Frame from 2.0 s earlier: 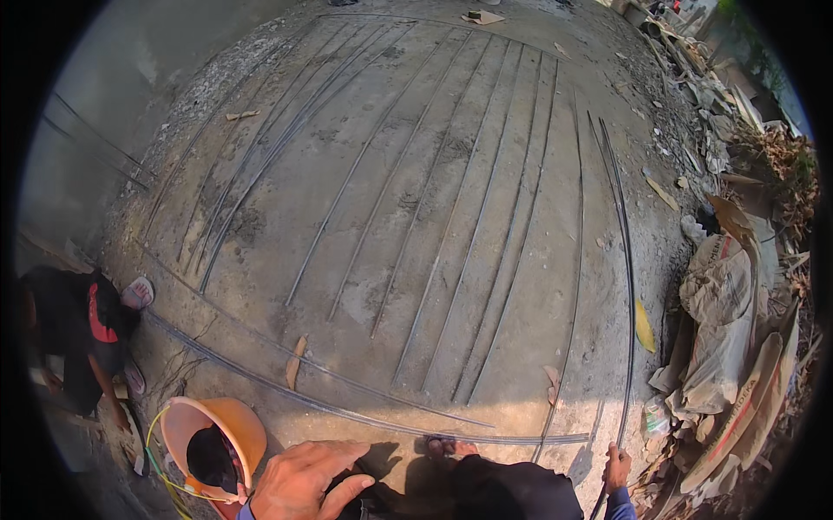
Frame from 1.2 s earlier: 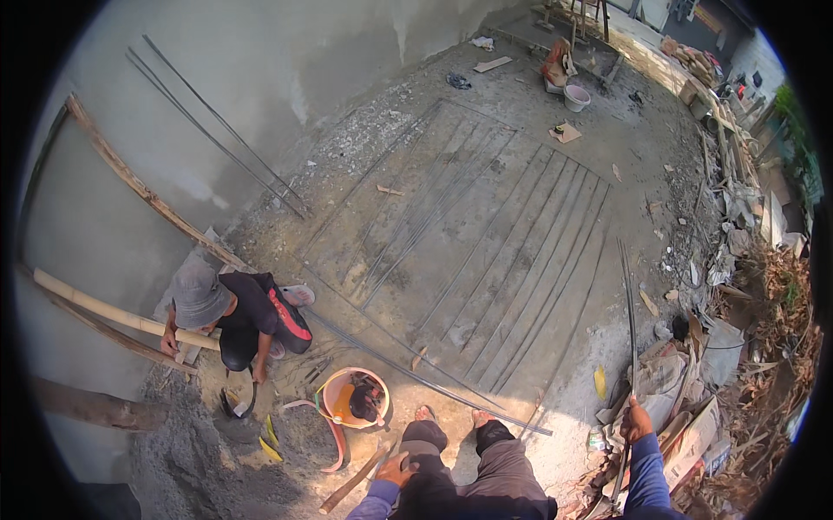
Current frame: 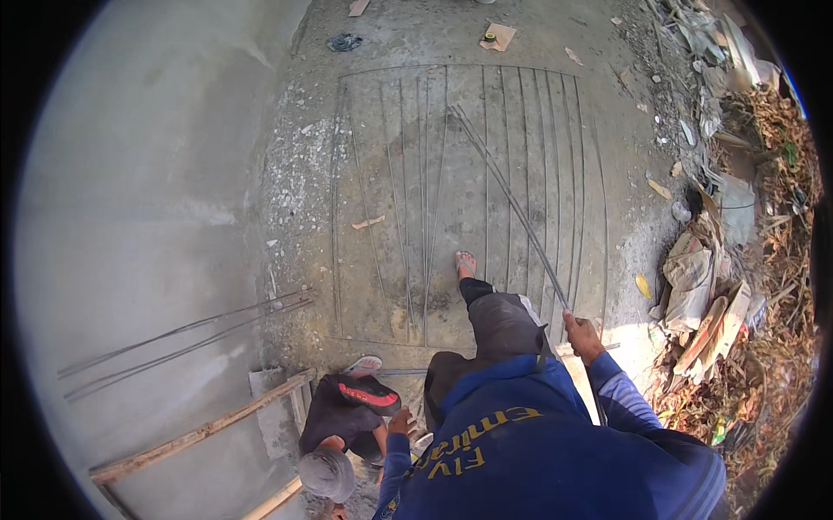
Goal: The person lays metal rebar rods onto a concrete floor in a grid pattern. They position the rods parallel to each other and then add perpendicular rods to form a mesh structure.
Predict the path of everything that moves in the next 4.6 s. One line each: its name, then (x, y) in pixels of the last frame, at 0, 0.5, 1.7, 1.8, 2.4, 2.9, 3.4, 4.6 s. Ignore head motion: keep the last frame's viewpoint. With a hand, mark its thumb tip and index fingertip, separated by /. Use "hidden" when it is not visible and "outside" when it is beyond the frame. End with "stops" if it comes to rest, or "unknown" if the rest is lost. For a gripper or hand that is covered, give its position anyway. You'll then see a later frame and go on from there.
bundle of steel rebar rods: (536, 247) (492, 269) (451, 211) (448, 206) (402, 154) (372, 152) (395, 38) outside
left hand: (410, 414)/(410, 409) (310, 243)/(308, 247) (349, 135)/(345, 135) (357, 121)/(355, 126) (373, 131)/(368, 146) (389, 153)/(383, 172) (391, 26)/(395, 42) outside
right hand: (567, 313)/(567, 333) (494, 320)/(487, 346) (435, 317)/(443, 339) (430, 312)/(436, 338) (322, 246)/(317, 278) (252, 233)/(239, 254) (319, 196)/(326, 216) outside

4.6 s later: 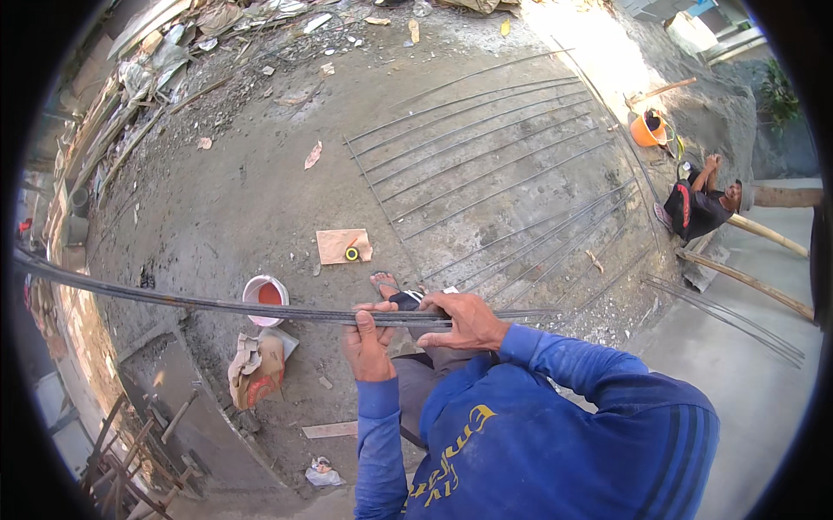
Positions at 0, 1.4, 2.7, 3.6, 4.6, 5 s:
bundle of steel rebar rods: (325, 316) (484, 256) (468, 229) hidden hidden hidden
thin steel rebar crosspiece: (397, 240) (397, 240) (397, 240) (397, 240) (396, 257) (394, 258)
left hand: (360, 312)/(370, 306) (492, 248)/(488, 256) (424, 250)/(426, 249) (421, 250)/(419, 248) (393, 231)/(391, 236) (391, 234)/(391, 236)
right hand: (433, 339)/(436, 301) (403, 405)/(398, 413) (445, 239)/(446, 239) (456, 268)/(462, 269) (424, 292)/(425, 290) (431, 255)/(433, 258)

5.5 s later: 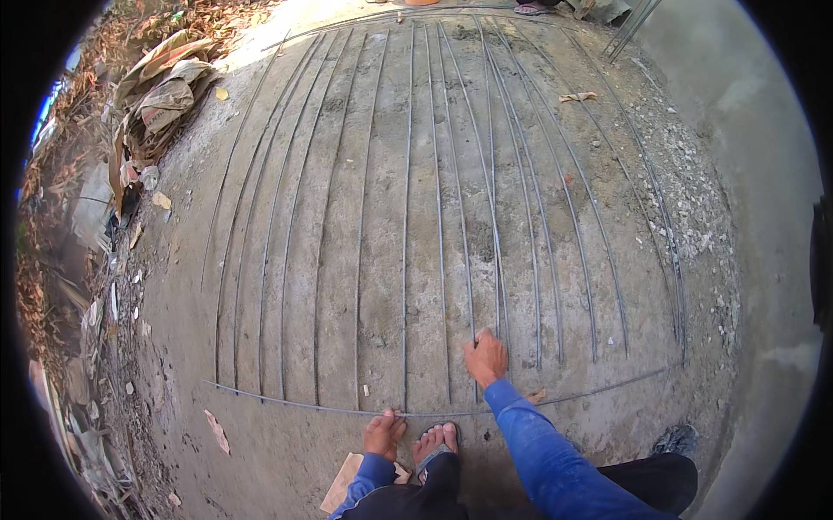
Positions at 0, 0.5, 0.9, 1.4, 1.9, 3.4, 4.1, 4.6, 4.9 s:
steel rebar rod: (436, 182) (436, 182) (436, 182) (436, 182) (436, 182) (433, 256) (444, 189) (443, 315) (443, 315)
steel rebar rod: (459, 182) (471, 200) (476, 317) stops
steel rebar rod: (492, 195) (492, 195) (492, 195) (492, 195) (492, 195) (492, 195) (492, 195) (492, 309) (486, 319)
steel rebar rod: (495, 195) (495, 195) (506, 289) (495, 310) (553, 304) stops
right hand: (470, 343)/(479, 342) (480, 350)/(490, 349) (503, 341)/(512, 339) (498, 344)/(505, 343) (474, 343)/(488, 346) (437, 371)/(448, 372) (452, 350)/(453, 358) (472, 329)/(483, 342) (485, 337)/(493, 341)

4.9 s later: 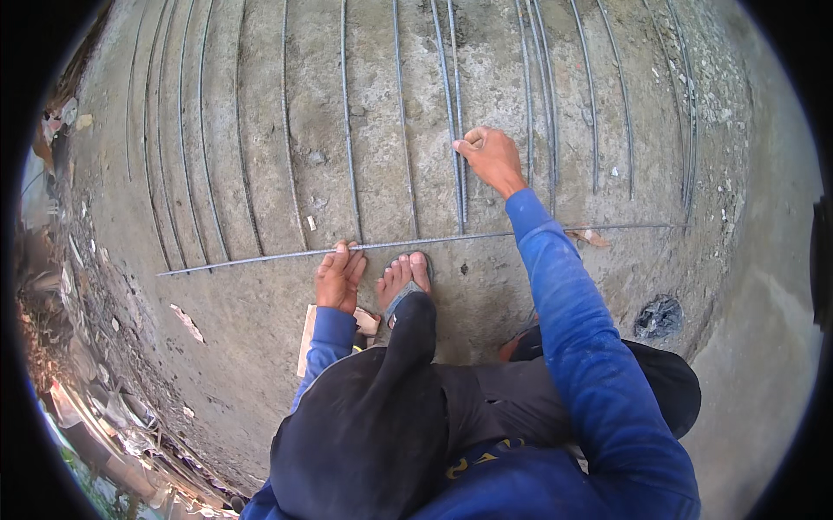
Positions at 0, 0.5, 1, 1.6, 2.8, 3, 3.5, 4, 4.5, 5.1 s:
thin steel rebar crosspiece: (429, 240) (423, 248) (436, 239) (441, 241) (433, 241) (443, 241) (437, 243) (434, 242) (461, 235) (507, 231)
steel rebar rod: (459, 104) (503, 16) (503, 79) (510, 112) (504, 115) stops
steel rebar rod: (549, 104) (549, 104) (549, 104) (549, 104) (549, 104) (549, 104) (549, 104) (549, 104) (571, 8) (563, 72)
steel rebar rod: hidden hidden hidden hidden hidden hidden hidden hidden (535, 4) (548, 61)
left hand: (341, 246)/(347, 243) (343, 255)/(346, 249) (341, 243)/(347, 239) (338, 247)/(344, 243) (338, 249)/(344, 244) (338, 249)/(345, 244) (337, 247)/(347, 243) (331, 268)/(354, 277) (342, 257)/(358, 270) (478, 90)/(448, 92)
right hand: (460, 142)/(470, 147) (519, 134)/(520, 162) (505, 128)/(508, 140) (507, 153)/(517, 165) (477, 154)/(485, 165) (539, 142)/(541, 148) (586, 154)/(591, 153) (546, 165)/(563, 147) (543, 140)/(551, 135) (550, 134)/(552, 133)

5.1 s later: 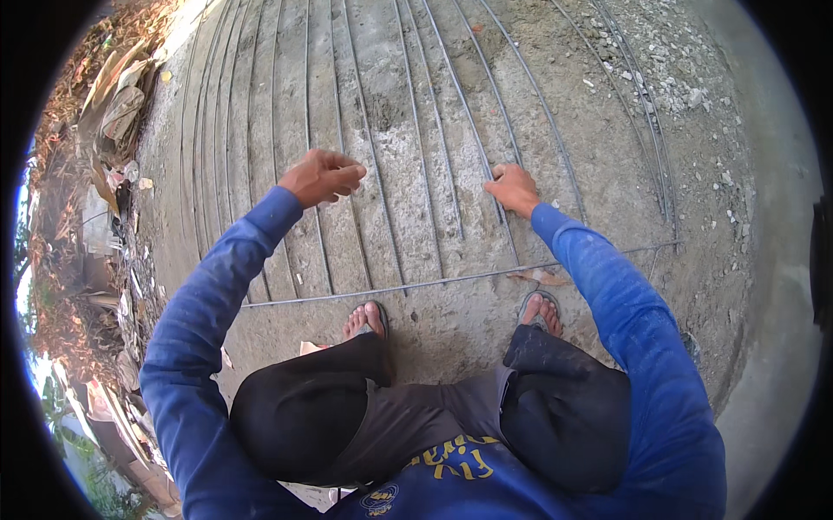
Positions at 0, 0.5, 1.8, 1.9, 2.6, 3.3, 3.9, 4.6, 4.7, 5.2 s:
thin steel rebar crosspiece: (456, 278) (456, 278) (456, 278) (456, 278) (456, 278) (464, 284) (486, 277) (456, 278) (458, 278) (465, 274)
steel rebar rod: (474, 123) (484, 136) (487, 120) (488, 122) (496, 129) (507, 140) (507, 140) (507, 140) (507, 140) (478, 79)
steel rebar rod: (439, 117) (442, 150) (442, 94) (445, 96) (448, 91) (455, 118) (444, 121) (438, 62) (434, 62) (448, 88)
left hand: (362, 171)/(357, 175) (426, 210)/(419, 213) (443, 99)/(453, 111) (447, 100)/(458, 113) (449, 87)/(458, 103) (457, 113)/(460, 127) (450, 126)/(447, 137) (459, 132)/(459, 142) (454, 127)/(453, 138) (467, 131)/(451, 142)
right hand: (488, 185)/(495, 184) (455, 180)/(469, 179) (491, 153)/(503, 151) (492, 152)/(504, 151) (499, 148)/(508, 150) (531, 277)/(536, 274) (524, 276)/(532, 273) (530, 278)/(528, 272) (528, 276)/(527, 269) (504, 194)/(521, 185)

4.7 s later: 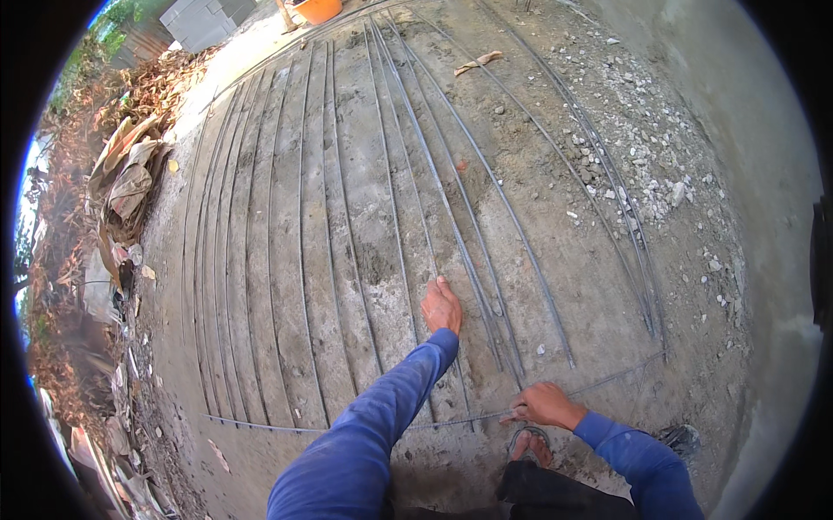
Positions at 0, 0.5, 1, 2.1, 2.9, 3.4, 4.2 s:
steel rebar rod: (448, 208) (460, 237) (452, 214) (474, 220) (477, 251) (487, 284) (506, 320)
steel rebar rod: (422, 208) (435, 235) (431, 208) stops
steel rebar rod: (445, 208) (445, 208) (448, 207) (451, 211) (463, 252) (462, 270) (501, 321)
left hand: (442, 277)/(442, 285) (455, 281)/(440, 290) (463, 241)/(453, 240) (482, 305)/(473, 303) (493, 288)/(485, 284) (491, 289)/(485, 283) (466, 383)/(453, 389)
right hand: (516, 414)/(515, 407) (491, 343)/(508, 331) (490, 339)/(502, 332) (503, 323)/(507, 322) (503, 325)/(506, 318) (507, 336)/(511, 326) (523, 376)/(533, 383)

